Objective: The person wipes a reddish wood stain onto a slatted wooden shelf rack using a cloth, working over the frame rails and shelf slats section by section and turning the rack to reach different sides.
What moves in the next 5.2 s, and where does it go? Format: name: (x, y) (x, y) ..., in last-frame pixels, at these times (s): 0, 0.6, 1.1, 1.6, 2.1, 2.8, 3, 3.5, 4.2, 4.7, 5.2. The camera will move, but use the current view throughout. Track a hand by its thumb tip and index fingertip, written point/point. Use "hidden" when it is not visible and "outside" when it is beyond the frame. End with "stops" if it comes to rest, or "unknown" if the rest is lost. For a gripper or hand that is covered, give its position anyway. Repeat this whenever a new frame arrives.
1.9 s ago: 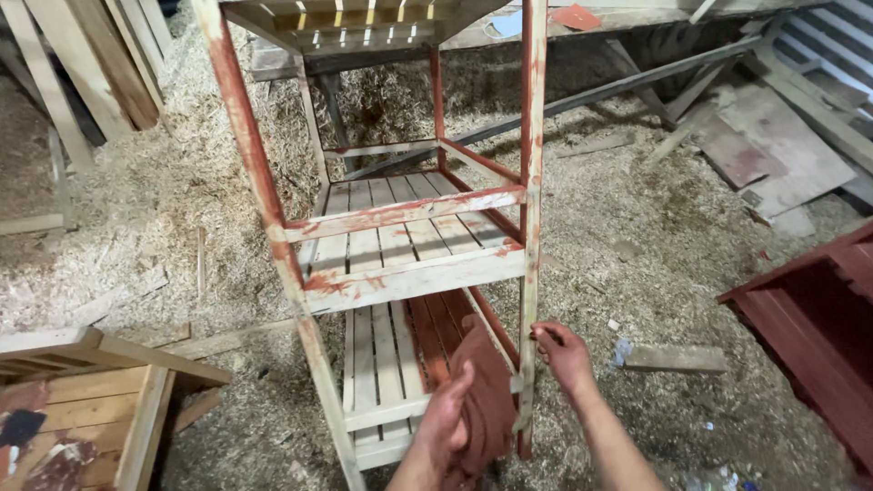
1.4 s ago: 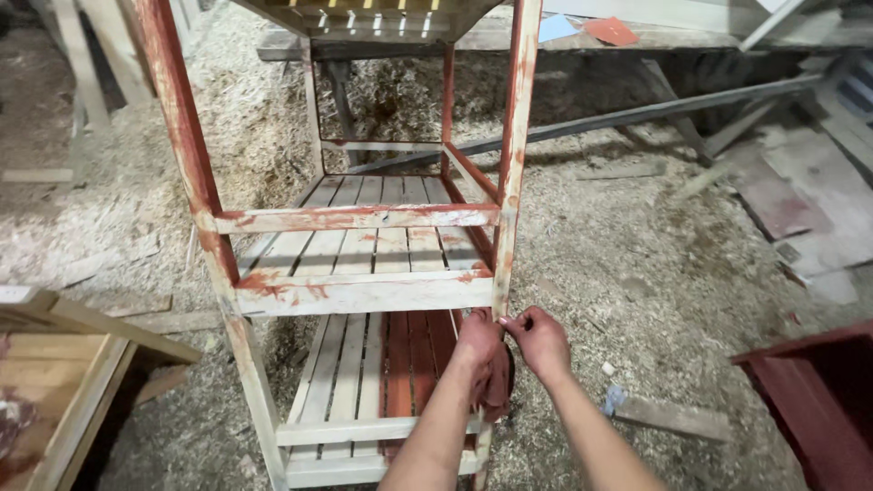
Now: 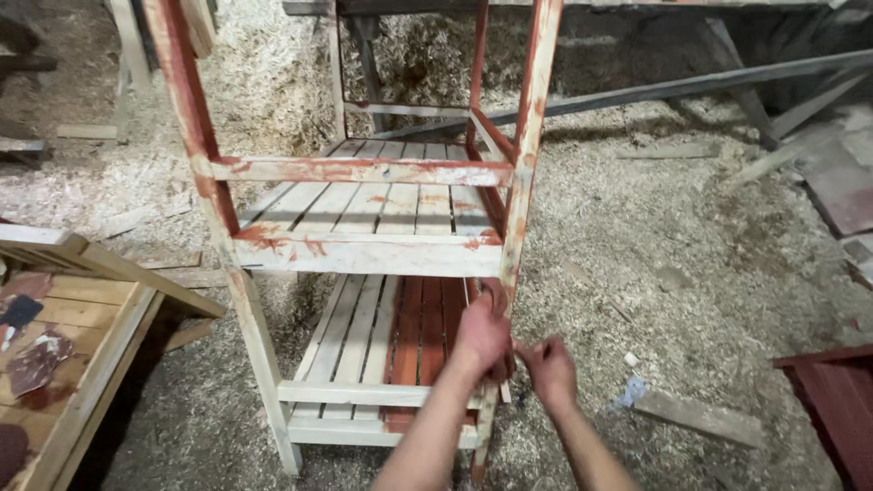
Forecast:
reddish-brown staining cloth: (499, 341) (480, 386) (407, 423) (418, 413) (422, 411) (409, 448) (415, 471) (429, 436) (440, 480) (451, 455) (450, 454)
left hand: (502, 326)/(499, 295) (499, 396)/(469, 345) (405, 407)/(411, 388) (485, 398)/(474, 391) (489, 397)/(470, 389) (405, 450)/(411, 418) (396, 447)/(409, 434) (471, 407)/(474, 382) (435, 458)/(445, 439) (487, 441)/(475, 403) (490, 465)/(468, 415)
right hand: (512, 340)/(533, 351) (488, 416)/(506, 414) (495, 414)/(506, 425) (489, 396)/(507, 415) (490, 397)/(509, 412) (492, 400)/(505, 415) (493, 396)/(503, 416) (492, 395)/(500, 415) (495, 427)/(514, 440) (491, 414)/(507, 426) (491, 412)/(507, 424)

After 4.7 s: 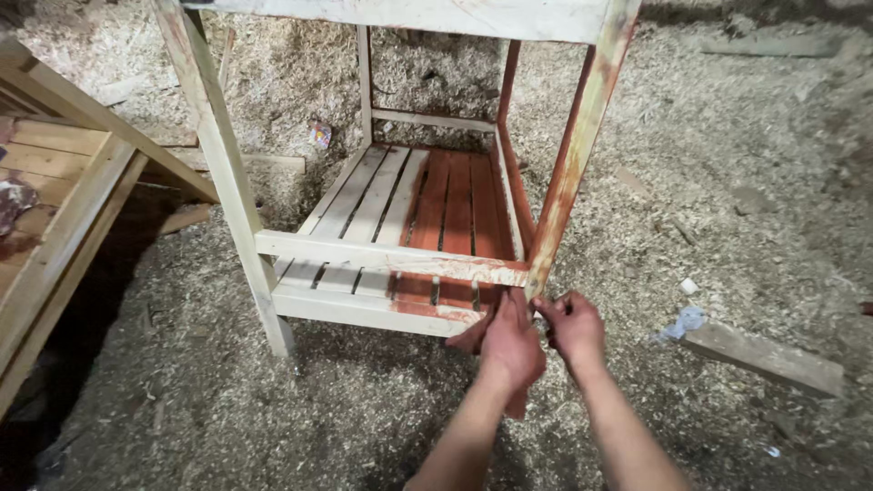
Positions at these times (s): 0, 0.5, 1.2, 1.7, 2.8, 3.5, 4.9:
reddish-brown staining cloth: (477, 338) (475, 340) (489, 358) (446, 368) (460, 357) (488, 333) (444, 357)
left hand: (527, 326)/(515, 276) (526, 359)/(504, 295) (487, 322)/(490, 321) (507, 325)/(503, 315) (490, 316)/(494, 310) (504, 319)/(502, 318) (502, 333)/(498, 334)
right hand: (534, 297)/(553, 315) (533, 297)/(552, 314) (535, 306)/(544, 331) (533, 307)/(545, 326) (525, 326)/(541, 343) stops

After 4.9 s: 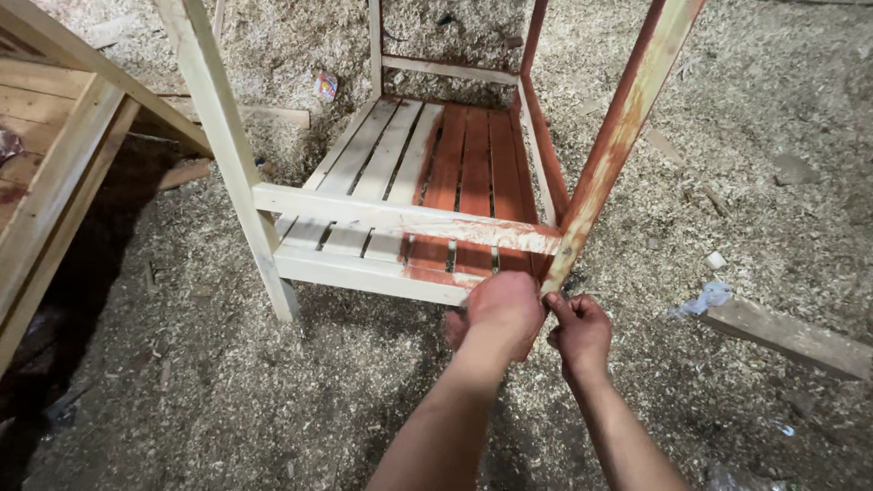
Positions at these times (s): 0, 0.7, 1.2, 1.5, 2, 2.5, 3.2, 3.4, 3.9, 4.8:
reddish-brown staining cloth: (461, 329) (483, 421) (494, 338) (507, 370) (469, 411) (362, 419) (269, 312) (264, 317) (270, 319) (289, 322)
slatted wooden shelf rack: (430, 136) (430, 136) (430, 136) (430, 136) (430, 136) (430, 136) (430, 136) (430, 136) (351, 140) (389, 198)
left hand: (527, 305)/(522, 306) (490, 370)/(484, 358) (531, 330)/(532, 301) (543, 381)/(556, 366) (475, 430)/(474, 399) (360, 376)/(372, 366) (254, 237)/(259, 241) (244, 231)/(253, 228) (256, 235)/(261, 229) (260, 241)/(266, 221)
right hand: (551, 290)/(564, 313) (555, 298)/(558, 320) (542, 314)/(555, 338) (541, 313)/(547, 336) (525, 386)/(510, 378) (366, 373)/(353, 363) (280, 291)/(282, 272) (261, 304)/(263, 283) (264, 311)/(259, 296) (286, 290)/(287, 277)

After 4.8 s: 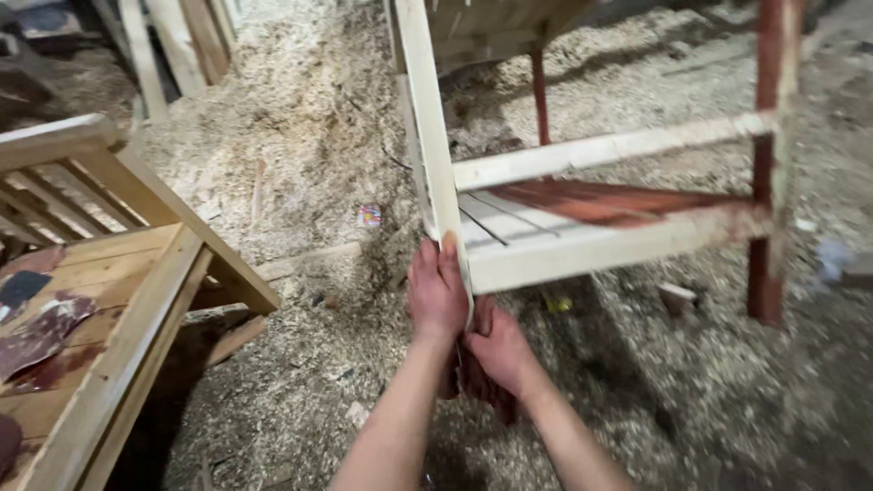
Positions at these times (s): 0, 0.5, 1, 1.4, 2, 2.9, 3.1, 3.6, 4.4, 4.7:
reddish-brown staining cloth: (480, 375) (475, 388) (484, 410) (464, 389) (465, 353) (476, 329) (479, 336) (493, 360) (540, 323) (595, 290)
slatted wooden shelf rack: (587, 136) (579, 117) (569, 102) (568, 102) (566, 95) (558, 32) (552, 36) (553, 34) (604, 40) (616, 49)
left hand: (450, 244)/(435, 240) (450, 233)/(436, 226) (453, 231)/(439, 226) (452, 236)/(437, 230) (452, 231)/(436, 222) (444, 127)/(409, 123) (442, 135)/(409, 132) (443, 142)/(421, 149) (448, 140)/(421, 151) (452, 152)/(420, 167)
right hand: (465, 332)/(461, 316) (453, 336)/(456, 314) (470, 359)/(475, 300) (473, 378)/(478, 321) (455, 329)/(448, 321) (446, 239)/(437, 237) (460, 242)/(448, 233) (476, 312)/(443, 282) (574, 239)/(545, 244) (598, 208)/(551, 222)

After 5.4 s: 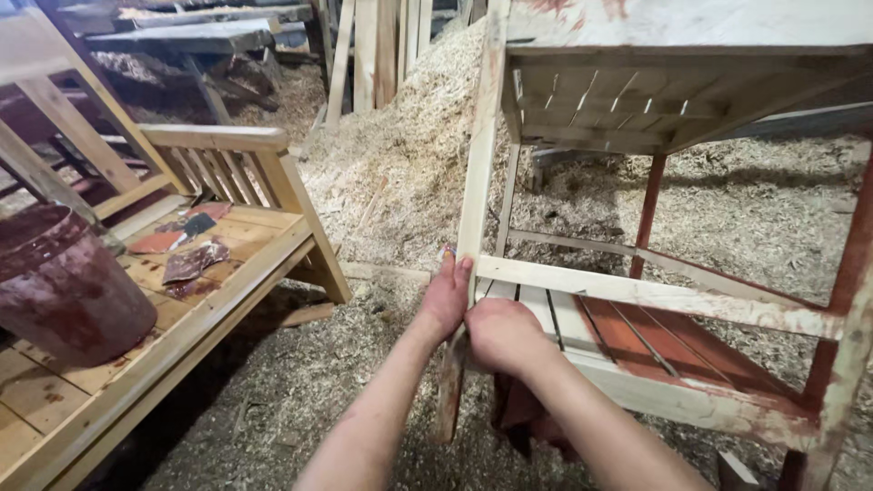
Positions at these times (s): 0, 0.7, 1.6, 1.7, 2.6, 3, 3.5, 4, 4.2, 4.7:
reddish-brown staining cloth: (525, 406) (527, 401) (457, 380) (456, 381) (452, 392) (487, 401) (483, 429) (419, 449) (440, 423) (468, 384)
left hand: (476, 245)/(463, 244) (467, 246)/(461, 257) (473, 244)/(465, 243) (474, 242)/(461, 238) (472, 246)/(470, 250) (474, 243)/(466, 245) (471, 241)/(461, 248) (444, 291)/(440, 299) (413, 330)/(443, 351) (474, 400)/(451, 329)
right hand: (479, 343)/(484, 336) (512, 350)/(474, 343) (470, 290)/(456, 276) (469, 290)/(454, 283) (468, 308)/(461, 294) (508, 313)/(492, 301) (459, 323)/(466, 311) (424, 368)/(422, 352) (426, 369)/(419, 362) (482, 361)/(467, 329)

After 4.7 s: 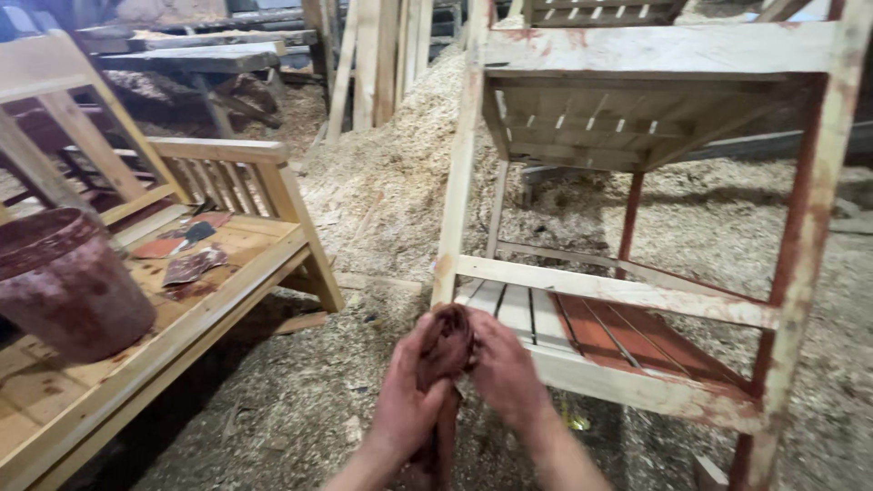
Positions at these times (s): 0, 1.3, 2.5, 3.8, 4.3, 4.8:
reddish-brown staining cloth: (443, 368) (786, 445) (481, 356) (418, 260) (407, 255) (421, 270)
slatted wooden shelf rack: (628, 205) (628, 205) (627, 180) (633, 172) (639, 167) (645, 163)
left hand: (450, 385)/(431, 320) (796, 358)/(786, 333) (484, 313)/(494, 265) (477, 263)/(475, 249) (459, 224)/(453, 215) (486, 256)/(476, 252)
right hand: (456, 345)/(443, 317) (819, 379)/(831, 371) (570, 273)/(604, 276) (495, 292)/(545, 279) (494, 291)/(546, 284) (496, 291)/(541, 275)

